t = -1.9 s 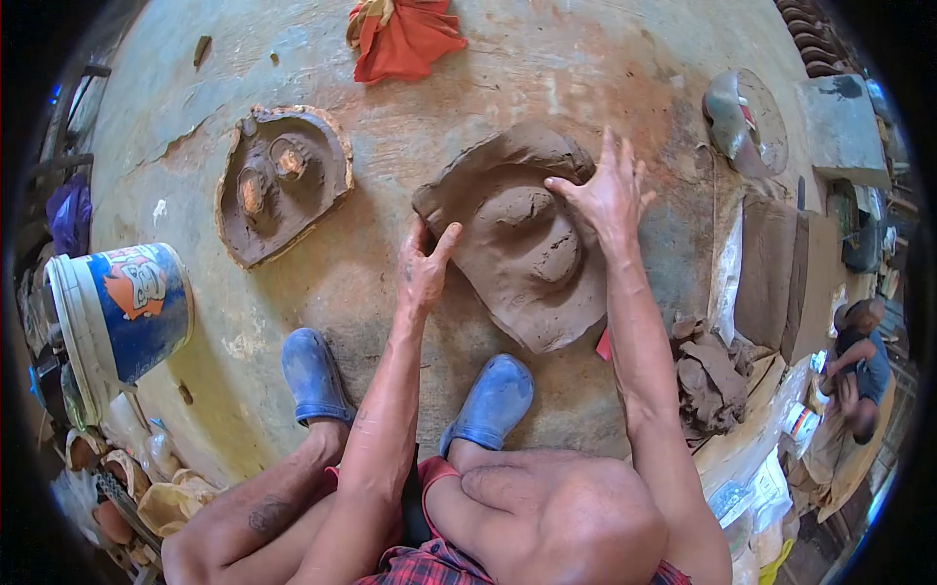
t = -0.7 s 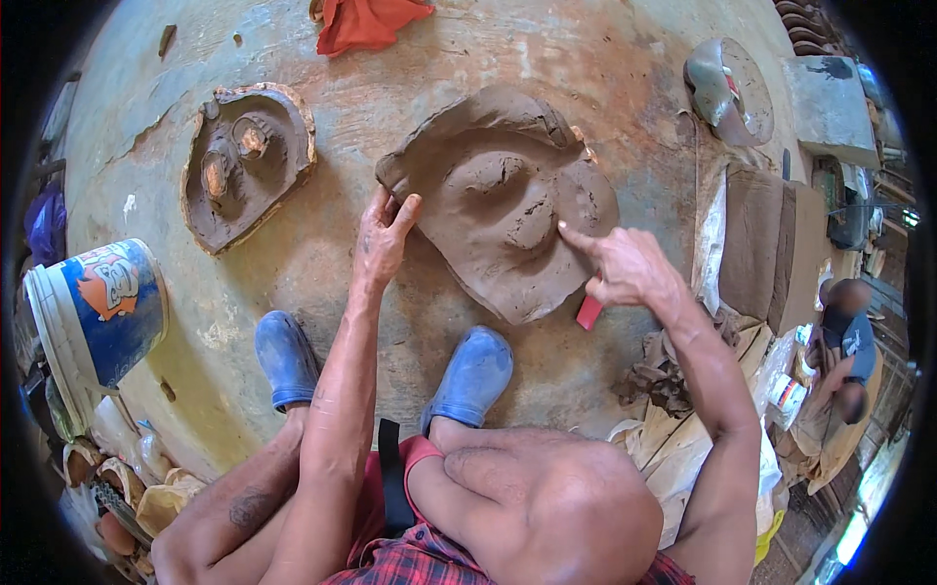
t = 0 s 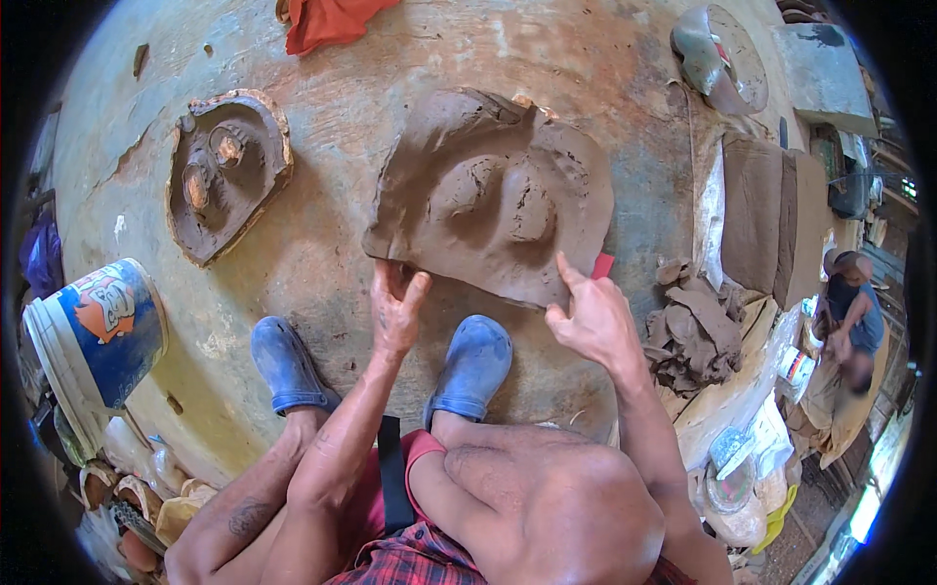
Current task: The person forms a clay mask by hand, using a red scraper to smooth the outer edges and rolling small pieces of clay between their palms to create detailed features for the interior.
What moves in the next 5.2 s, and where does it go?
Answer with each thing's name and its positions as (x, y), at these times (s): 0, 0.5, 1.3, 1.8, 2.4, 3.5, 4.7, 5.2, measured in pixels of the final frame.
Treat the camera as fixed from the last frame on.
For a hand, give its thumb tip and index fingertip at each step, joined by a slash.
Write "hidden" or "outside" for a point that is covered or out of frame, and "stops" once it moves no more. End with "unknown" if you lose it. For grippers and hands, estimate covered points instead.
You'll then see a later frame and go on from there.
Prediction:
red scraper: (602, 268) (602, 268) (599, 275) (565, 206) (504, 176) (479, 251) (544, 179) (562, 238)
left hand: (425, 274)/(393, 231) (435, 289)/(408, 247) (442, 205)/(424, 136) (456, 235)/(449, 129) unknown
right hand: (553, 315)/(566, 257) (512, 337)/(550, 274) (592, 280)/(607, 270) (554, 208)/(563, 188) (521, 166)/(514, 154) (488, 228)/(480, 215) (568, 175)/(551, 160) (573, 222)/(553, 207)

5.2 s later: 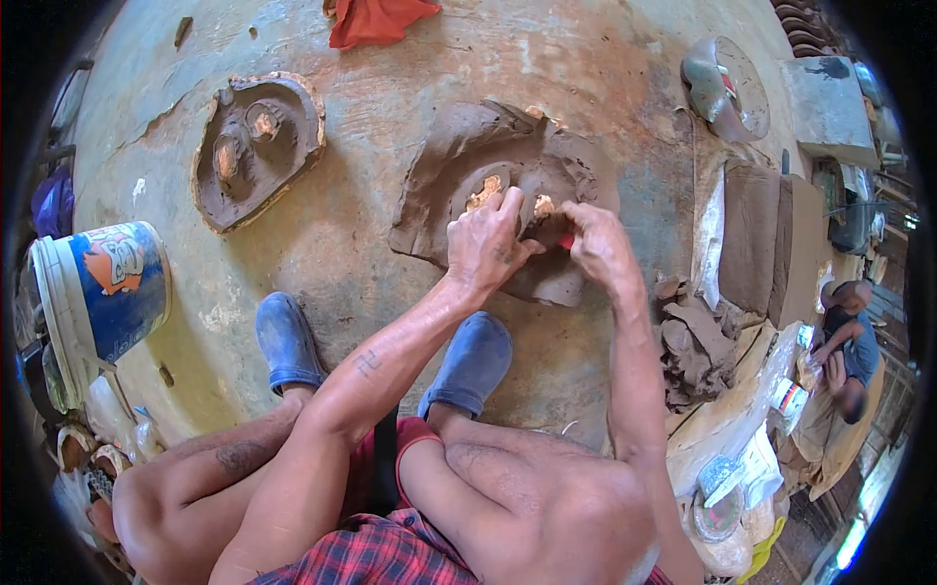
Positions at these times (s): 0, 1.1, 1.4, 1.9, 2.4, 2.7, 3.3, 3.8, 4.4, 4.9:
red scraper: (567, 241) (573, 333) stops
rolled clay coil: hidden (611, 299) (592, 298) hidden hidden hidden hidden (595, 283) (576, 262) (568, 248)
left hand: (540, 248)/(514, 210) (640, 321)/(635, 282) (603, 245)/(624, 281) (635, 265)/(633, 200) (680, 333)/(690, 214) (660, 301)/(667, 213) (591, 215)/(623, 184) (590, 203)/(661, 206) (547, 190)/(618, 194) (521, 187)/(600, 180)
right hand: (578, 230)/(560, 214) (680, 335)/(700, 321) (719, 365)/(743, 362) (643, 346)/(636, 252) (683, 333)/(685, 238) (697, 306)/(688, 218) (620, 311)/(657, 211) (675, 238)/(671, 202) (697, 272)/(710, 231) (636, 231)/(671, 211)

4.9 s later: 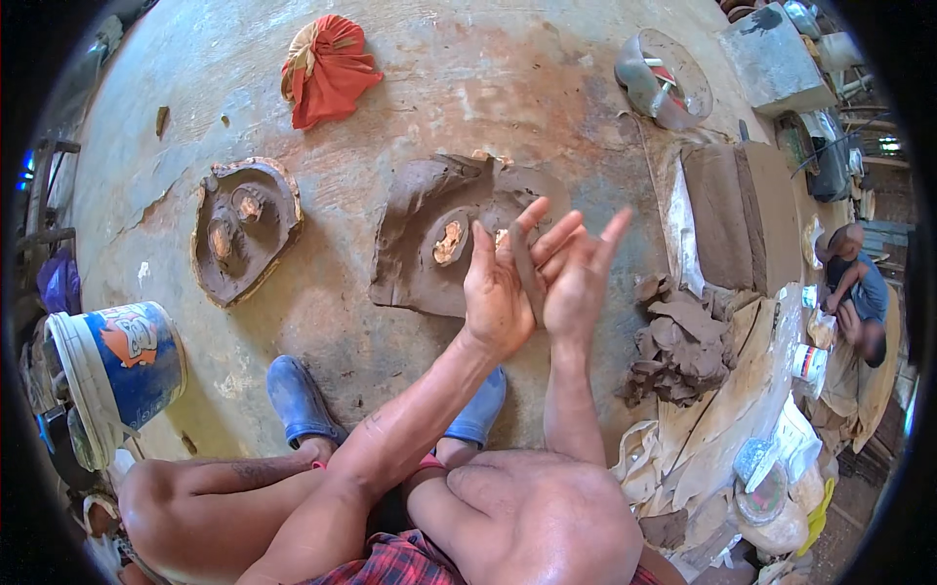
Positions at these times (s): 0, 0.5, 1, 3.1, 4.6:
rolled clay coil: (526, 271) (537, 282) (469, 258) (436, 268) (429, 234)
left hand: (471, 226)/(546, 202) (489, 234)/(568, 195) (417, 218)/(475, 186) (413, 277)/(411, 264) (402, 242)/(425, 190)
right hand: (581, 240)/(621, 213) (563, 251)/(603, 196) (497, 290)/(507, 266) (454, 279)/(453, 206) (428, 224)/(432, 165)

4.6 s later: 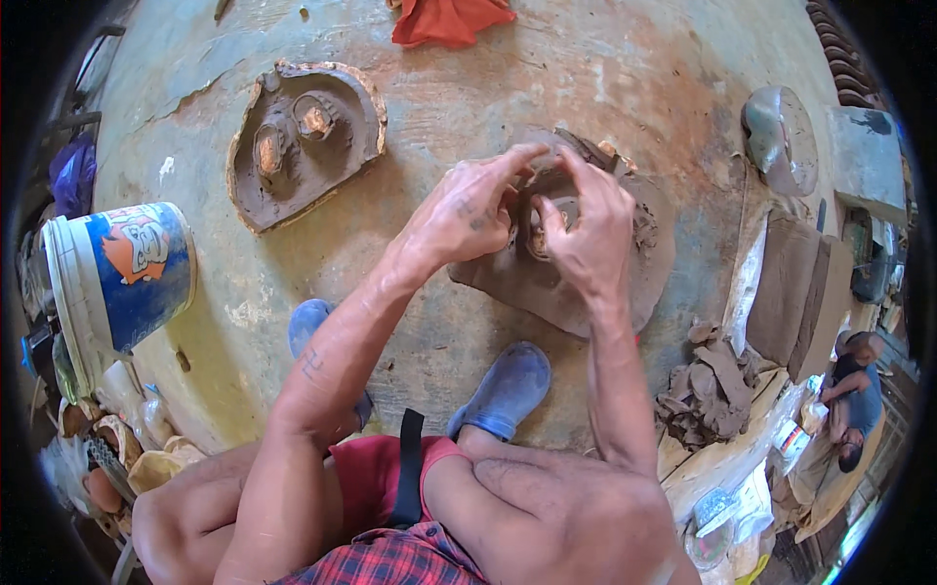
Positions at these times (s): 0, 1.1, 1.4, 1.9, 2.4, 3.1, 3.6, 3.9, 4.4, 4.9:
rolled clay coil: (527, 219) (519, 219) (523, 216) (535, 212) (540, 205) (555, 198) (546, 205) (540, 209) (531, 216) (531, 216)
left hand: (492, 218)/(537, 169) (519, 280)/(481, 205) (522, 267)/(493, 191) (528, 262)/(500, 183) (524, 249)/(513, 171) (532, 232)/(538, 161) (535, 230)/(567, 165) (540, 238)/(594, 176) (513, 150)/(514, 81) (460, 175)/(482, 156)
right hand: (526, 207)/(553, 145) (533, 182)/(519, 156) (538, 178)/(529, 152) (551, 181)/(545, 161) (559, 192)/(553, 182) (568, 203)/(565, 188) (584, 212)/(579, 202) (582, 222)/(586, 214) (593, 245)/(597, 203) (570, 270)/(598, 222)

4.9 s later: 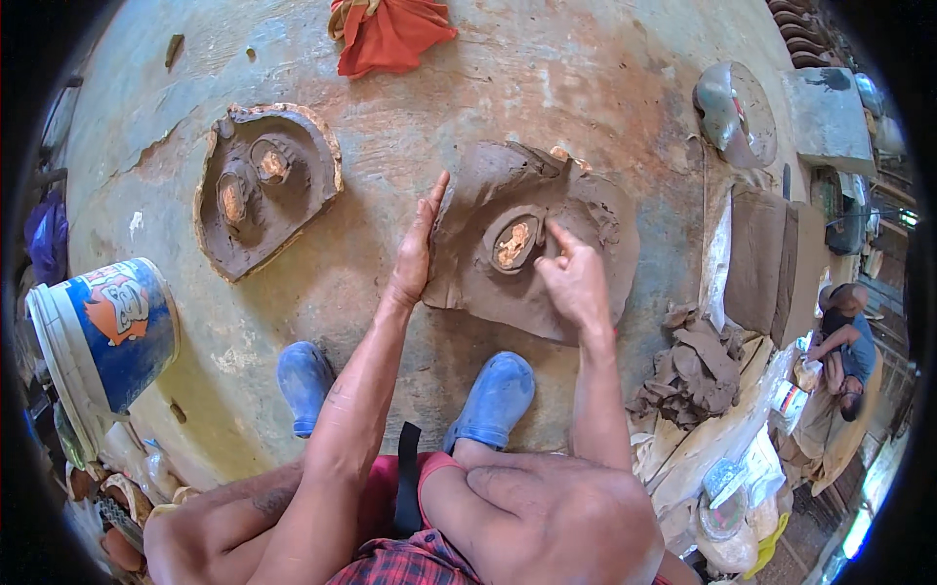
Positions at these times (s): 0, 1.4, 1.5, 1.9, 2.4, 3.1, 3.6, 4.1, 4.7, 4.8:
left hand: (420, 199)/(440, 175) (407, 195)/(453, 185) (407, 192)/(452, 183) (411, 191)/(448, 179) (410, 193)/(448, 179) (416, 193)/(451, 179) (417, 190)/(455, 178) stops
right hand: (539, 276)/(562, 225) (481, 317)/(528, 276) (480, 309)/(528, 272) (488, 308)/(532, 272) (504, 296)/(543, 255) (520, 299)/(548, 246) (526, 261)/(554, 217) (488, 260)/(521, 202) (505, 283)/(500, 220) (508, 302)/(494, 236)

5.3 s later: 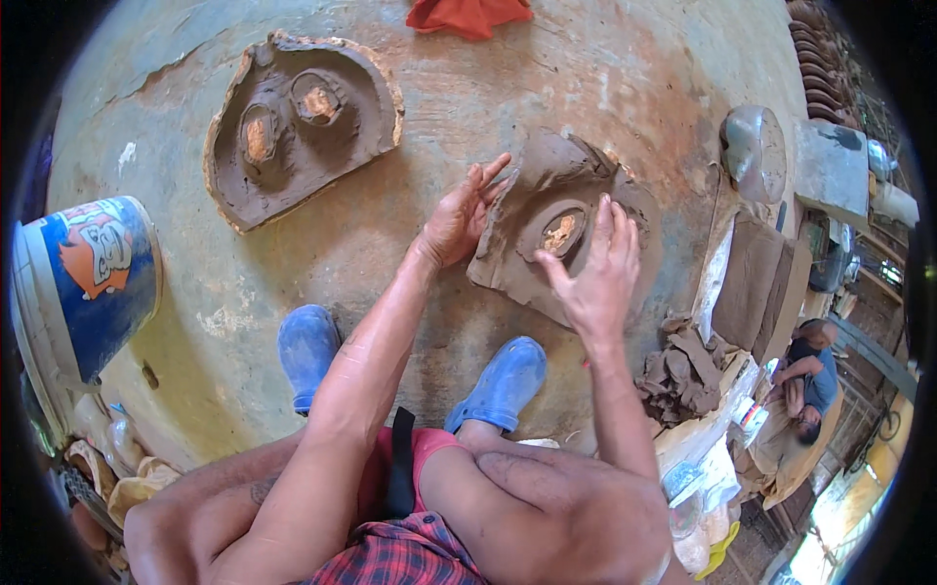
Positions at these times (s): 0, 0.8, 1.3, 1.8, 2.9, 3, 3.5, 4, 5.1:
small lump of clay: hidden hidden hidden (649, 310) (684, 287) (703, 284) (689, 412) (680, 408) hidden
left hand: (473, 160)/(512, 159) (469, 159)/(501, 154) (434, 153)/(463, 154) (402, 138)/(443, 148) (418, 154)/(445, 155) (401, 152)/(425, 149) (397, 101)/(399, 91) (412, 97)/(410, 83) (708, 332)/(705, 282)
right hand: (536, 262)/(598, 199) (529, 272)/(613, 195) (640, 324)/(674, 312) (646, 320)/(676, 300) (679, 289)/(689, 288) (698, 296)/(709, 293) (684, 396)/(701, 402) (677, 411)/(684, 405) (709, 416)/(721, 326)

